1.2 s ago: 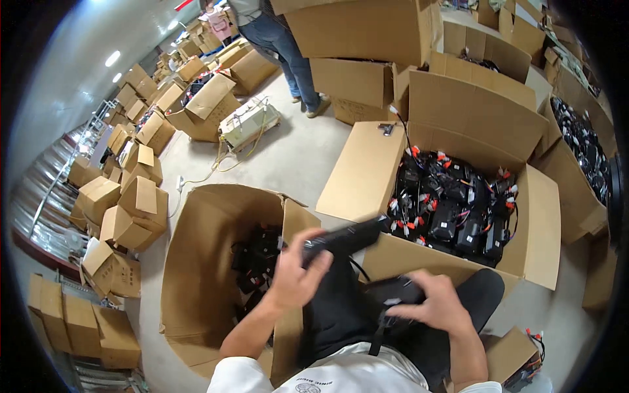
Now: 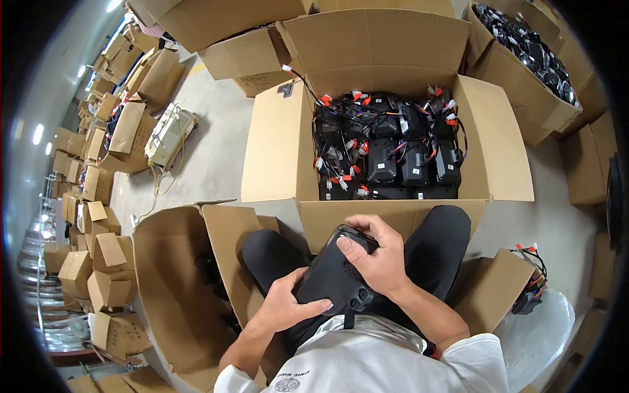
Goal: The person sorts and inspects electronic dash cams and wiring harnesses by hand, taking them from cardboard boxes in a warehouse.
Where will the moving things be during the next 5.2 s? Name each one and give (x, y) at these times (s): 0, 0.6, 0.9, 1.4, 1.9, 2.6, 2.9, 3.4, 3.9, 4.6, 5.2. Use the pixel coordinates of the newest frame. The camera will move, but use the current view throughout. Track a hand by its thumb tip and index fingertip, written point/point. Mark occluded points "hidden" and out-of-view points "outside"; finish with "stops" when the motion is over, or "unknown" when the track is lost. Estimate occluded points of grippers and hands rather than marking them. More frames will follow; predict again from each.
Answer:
black dash cam with wiring harness: (334, 273) (342, 140) (354, 156) (357, 156) hidden hidden hidden (353, 156) stops
black dash cam with wiring harness: hidden hidden hidden hidden hidden hidden hidden (200, 259) (198, 231) (383, 170) (246, 240)
black dash cam with wiring harness: hidden hidden hidden hidden hidden hidden hidden hidden hidden (270, 274) (166, 314)
left hand: (328, 302)/(316, 273) (339, 152)/(337, 155) (348, 170)/(345, 175) (358, 165)/(358, 180) (290, 206)/(305, 184) (257, 287)/(249, 286) (274, 291)/(272, 282) (207, 292)/(209, 294) (177, 262)/(196, 245) (270, 278)/(263, 273) (142, 327)/(137, 295)
right hand: (346, 240)/(352, 219) (408, 127)/(404, 116) (395, 142)/(396, 144) (397, 151)/(396, 150) (412, 147)/(401, 130) (424, 172)/(421, 158) (425, 170)/(424, 157) (357, 190)/(351, 168) (235, 262)/(208, 256) (407, 156)/(398, 145) (243, 227)/(245, 197)

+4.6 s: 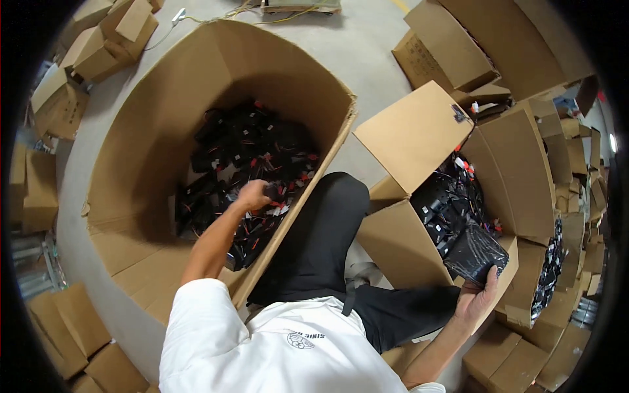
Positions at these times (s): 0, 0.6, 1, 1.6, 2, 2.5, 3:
black dash cam with wiring harness: (476, 255) (436, 232) (441, 272) (483, 256) hidden hidden hidden
black dash cam with wiring harness: (272, 193) (318, 251) (405, 294) (464, 278) (482, 273) (491, 185) (419, 172)
left hand: (269, 197)/(266, 185) (245, 263)/(262, 144) (406, 292)/(413, 251) (462, 240)/(445, 216) (469, 256)/(467, 228) (486, 196)/(476, 177) (416, 173)/(402, 171)
right hand: (497, 270)/(495, 256) (455, 228)/(467, 205) (464, 282)/(461, 246) (494, 285)/(500, 271) (508, 282)/(516, 263) (491, 234)/(490, 206) (430, 194)/(429, 193)

